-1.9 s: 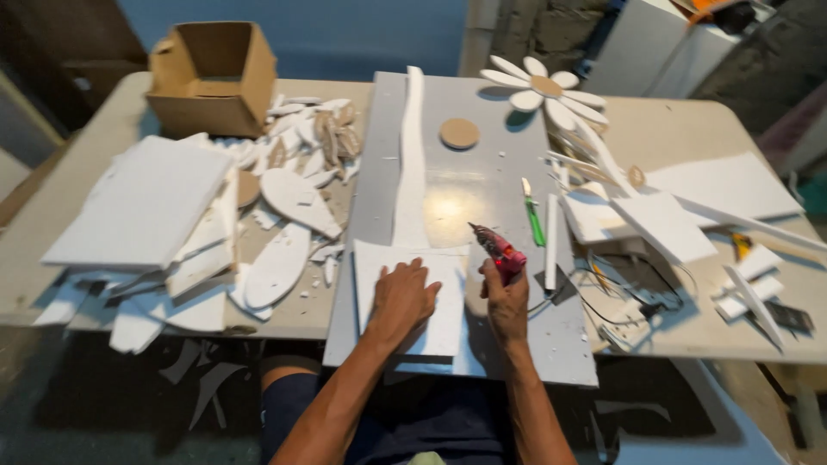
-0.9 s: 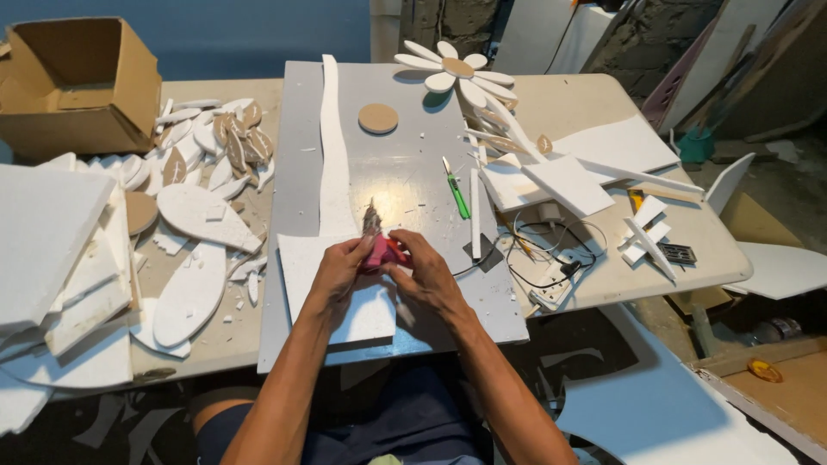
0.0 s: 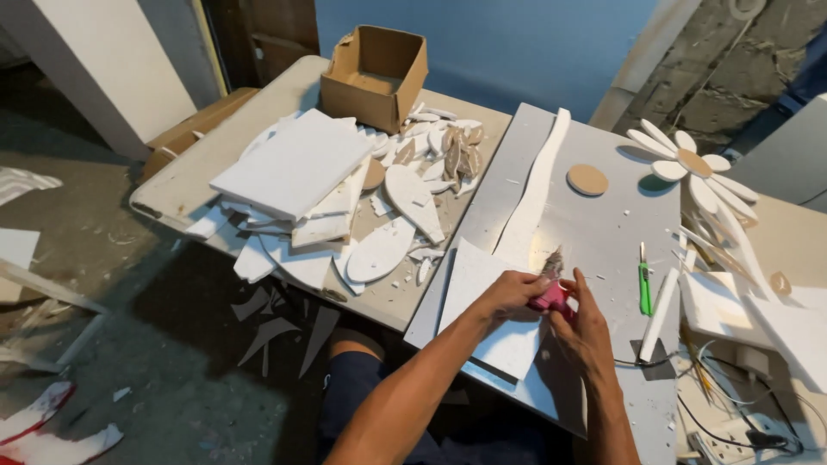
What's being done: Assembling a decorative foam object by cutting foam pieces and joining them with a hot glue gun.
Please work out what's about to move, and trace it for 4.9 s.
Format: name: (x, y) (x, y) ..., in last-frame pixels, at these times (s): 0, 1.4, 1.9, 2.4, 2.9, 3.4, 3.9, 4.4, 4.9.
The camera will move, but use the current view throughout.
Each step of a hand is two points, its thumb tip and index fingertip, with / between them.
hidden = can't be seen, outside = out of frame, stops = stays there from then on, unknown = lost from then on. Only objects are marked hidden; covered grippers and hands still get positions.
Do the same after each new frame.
pink hot glue gun: (552, 292) (581, 286) (576, 282) (585, 284) (590, 286) (595, 287) (610, 294) (614, 291) (602, 292)
left hand: (550, 279)/(549, 284) (517, 279)/(516, 283) (508, 295)/(497, 283) (513, 296)/(490, 290) (517, 294)/(493, 287) (525, 289)/(507, 268) (491, 269)/(473, 235) (537, 310)/(526, 287) (537, 307)/(513, 284)
right hand: (552, 318)/(576, 272) (571, 290)/(587, 278) (569, 291)/(581, 278) (574, 290)/(589, 278) (579, 295)/(596, 283) (583, 295)/(599, 283) (602, 291)/(620, 281) (598, 294)/(618, 282) (591, 293)/(615, 280)

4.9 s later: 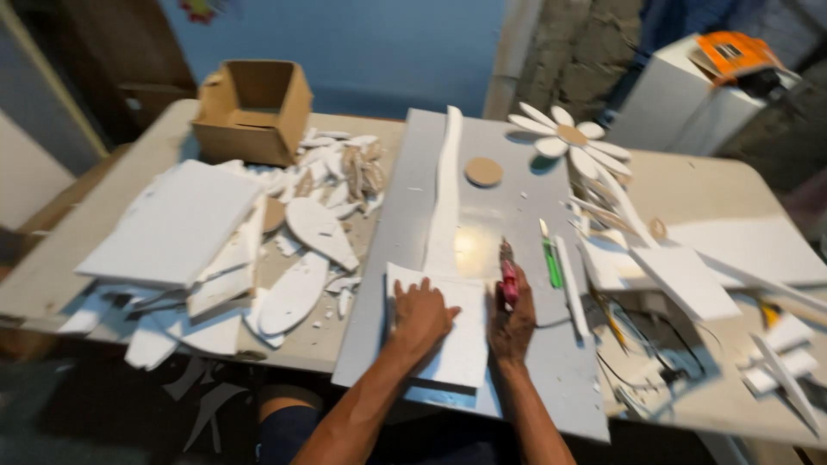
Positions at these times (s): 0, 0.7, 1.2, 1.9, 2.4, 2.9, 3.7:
pink hot glue gun: (509, 280) (497, 284) (497, 281) (509, 280) (506, 280) (468, 263) (466, 277)
white foam pot cutout with wavy stem: (439, 284) (439, 284) (438, 286) (423, 266) stops
left hand: (458, 308)/(434, 291) (331, 248)/(337, 255) (396, 285)/(367, 277) (386, 272)/(368, 269) (442, 289)/(431, 269) (465, 249)/(461, 247) (456, 261)/(452, 262)
right hand: (500, 284)/(517, 266) (482, 291)/(506, 267) (491, 290)/(509, 266) (504, 288)/(524, 265) (495, 288)/(514, 265) (490, 277)/(481, 252) (583, 198)/(584, 195)

